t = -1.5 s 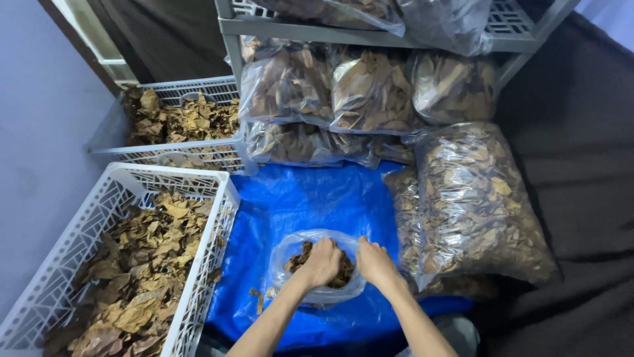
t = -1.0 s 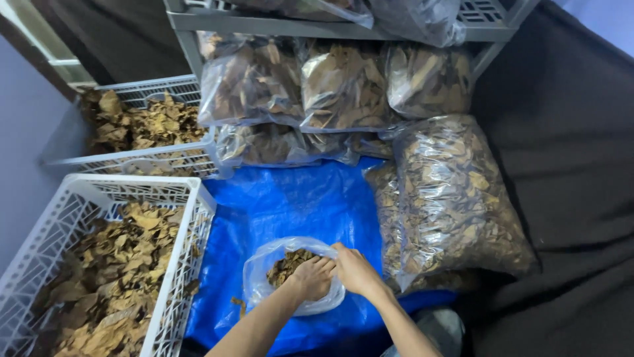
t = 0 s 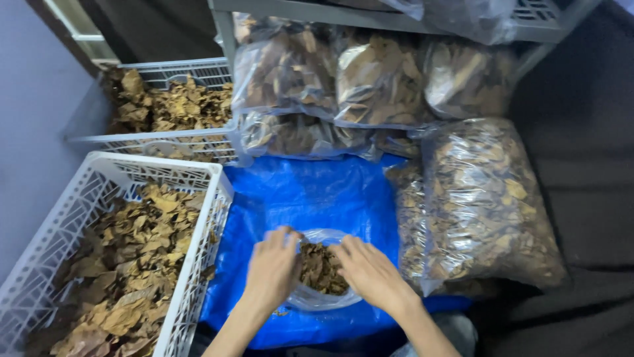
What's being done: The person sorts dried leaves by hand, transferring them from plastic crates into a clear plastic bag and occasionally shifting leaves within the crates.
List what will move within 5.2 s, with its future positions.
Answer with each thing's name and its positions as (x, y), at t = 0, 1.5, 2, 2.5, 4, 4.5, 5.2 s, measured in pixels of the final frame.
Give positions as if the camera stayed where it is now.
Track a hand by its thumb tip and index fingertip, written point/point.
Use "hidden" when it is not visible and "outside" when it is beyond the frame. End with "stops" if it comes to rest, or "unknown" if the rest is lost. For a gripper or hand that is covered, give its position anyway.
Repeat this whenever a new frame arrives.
handful of dried leaves: hidden hidden (149, 243) (157, 238) (316, 261) (323, 267) (316, 266)
left hand: (304, 258)/(297, 247) (137, 312)/(108, 283) (149, 313)/(126, 280) (151, 313)/(123, 281) (309, 245)/(327, 240) (303, 253)/(334, 247) (307, 247)/(336, 240)
right hand: (342, 271)/(334, 247) (171, 280)/(166, 266) (173, 284)/(139, 256) (172, 243)/(156, 239) (324, 282)/(313, 254) (312, 268)/(303, 256) (303, 263)/(300, 250)

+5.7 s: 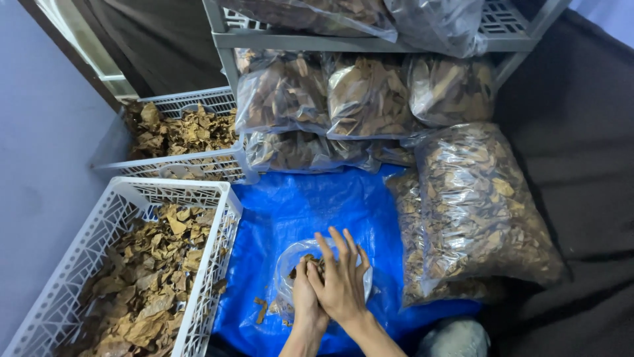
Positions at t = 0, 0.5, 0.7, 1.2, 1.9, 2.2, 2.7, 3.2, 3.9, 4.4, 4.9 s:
open clear plastic bag: (319, 278) (317, 279) (318, 276) (317, 287) (318, 297) (316, 289) (328, 288) (334, 277) (325, 273) stops
handful of dried leaves: (313, 268) (332, 270) (345, 268) hidden hidden hidden hidden hidden hidden hidden hidden
left hand: (305, 258)/(315, 269) (339, 259)/(345, 267) (354, 284)/(358, 266) (348, 298)/(361, 283) (338, 304)/(358, 274) (290, 281)/(266, 258) (288, 289)/(293, 273) (277, 296)/(261, 267) (156, 319)/(139, 293) (164, 322)/(155, 298) (161, 322)/(153, 298)
right hand: (309, 266)/(316, 236) (358, 267)/(363, 251) (365, 263)/(361, 254) (362, 268)/(352, 259) (364, 274)/(361, 266) (324, 288)/(319, 271) (314, 313)/(296, 297) (322, 294)/(302, 270) (186, 279)/(186, 268) (181, 263)/(168, 231) (204, 248)/(199, 240)

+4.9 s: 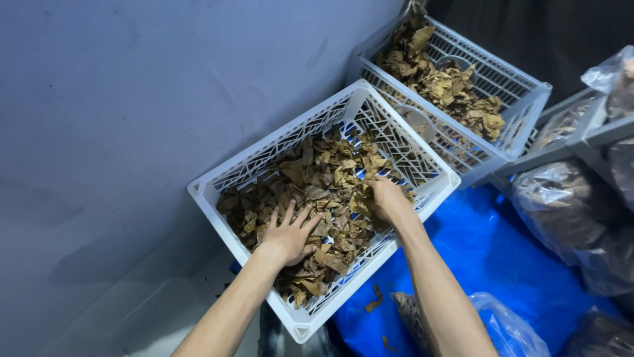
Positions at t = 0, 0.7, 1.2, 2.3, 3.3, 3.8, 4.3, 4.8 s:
open clear plastic bag: (475, 329) (475, 329) (475, 329) (475, 329) (475, 329) (475, 329) (474, 350) outside
handful of dried leaves: (372, 192) (501, 242) outside outside outside outside outside hidden
left hand: (316, 248)/(318, 218) (342, 226)/(340, 204) (559, 346)/(559, 332) outside outside (520, 351)/outside outside outside
right hand: (371, 206)/(369, 194) (499, 260)/(498, 246) outside outside/(538, 352) outside outside/(543, 356) outside outside

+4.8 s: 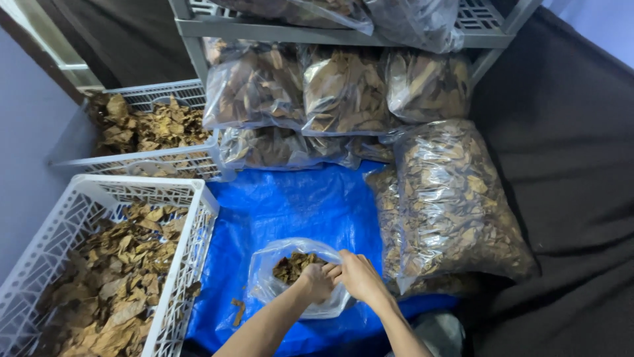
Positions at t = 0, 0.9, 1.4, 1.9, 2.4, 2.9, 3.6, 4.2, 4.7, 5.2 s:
open clear plastic bag: (299, 279) (306, 282) (314, 285) (312, 280) (308, 261) stops
handful of dried leaves: hidden hidden hidden hidden hidden (174, 246) (174, 246) (170, 235) (211, 240) (267, 266)
left hand: (330, 292)/(343, 277) (281, 276)/(290, 259) (268, 276)/(276, 267) (259, 280)/(269, 266) (223, 284)/(218, 262) (126, 347)/(98, 309) (133, 340)/(122, 318) (136, 340)/(113, 312) (117, 292)/(131, 271) (232, 282)/(258, 265)
right hand: (345, 272)/(338, 263) (327, 271)/(335, 241) (304, 307)/(278, 292) (306, 296)/(278, 287) (300, 274)/(275, 282) (149, 294)/(146, 286) (173, 265)/(137, 261) (154, 245)/(146, 243) (186, 237)/(179, 233) (246, 252)/(238, 248)

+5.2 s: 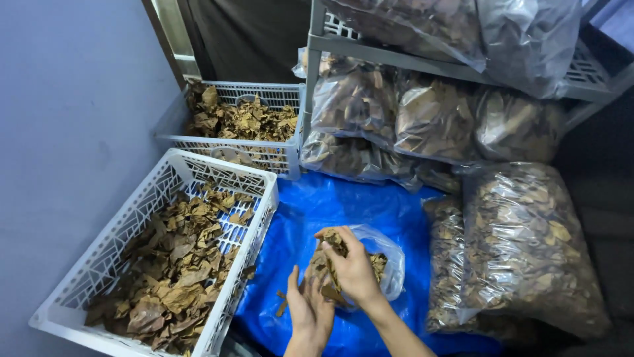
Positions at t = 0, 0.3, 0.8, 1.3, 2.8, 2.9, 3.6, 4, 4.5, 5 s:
handful of dried leaves: (329, 260) (326, 267) (339, 265) (345, 266) (350, 261) (353, 265) (356, 267) hidden hidden hidden
left hand: (297, 267)/(320, 258) (311, 260)/(332, 248) (321, 297)/(336, 290) (317, 288)/(334, 281) (351, 248)/(377, 249) (354, 251)/(375, 253) (367, 275)/(362, 268) (341, 287)/(344, 267) (342, 290)/(348, 266) (335, 270)/(319, 238)
right hand: (322, 241)/(315, 236) (333, 261)/(317, 246) (337, 260)/(329, 244) (346, 257)/(338, 241) (362, 262)/(353, 256) (362, 258)/(365, 233) (387, 272)/(389, 252) (408, 277)/(401, 257) (406, 281)/(405, 259) (374, 277)/(369, 263)

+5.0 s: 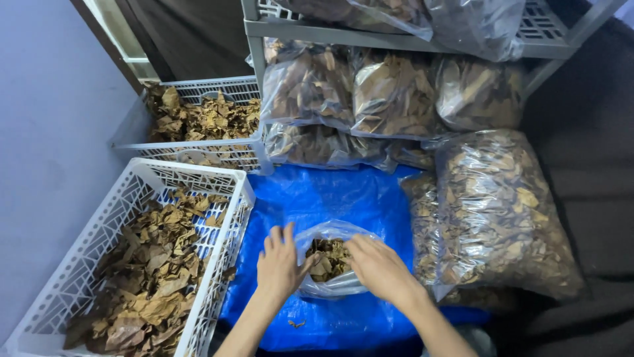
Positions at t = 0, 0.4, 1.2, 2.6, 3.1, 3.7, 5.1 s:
open clear plastic bag: (333, 260) (339, 258) (332, 274) (335, 257) stops
handful of dried leaves: hidden hidden hidden hidden (166, 234) (166, 234) (286, 259)
left hand: (313, 259)/(293, 229) (301, 257)/(305, 244) (299, 263)/(290, 241) (323, 280)/(339, 271) (167, 310)/(153, 278) (159, 307)/(156, 276) (270, 240)/(293, 229)
right hand: (350, 262)/(344, 249) (314, 274)/(303, 259) (322, 286)/(302, 274) (350, 253)/(363, 216) (181, 281)/(171, 268) (178, 245)/(156, 226) (303, 261)/(280, 235)

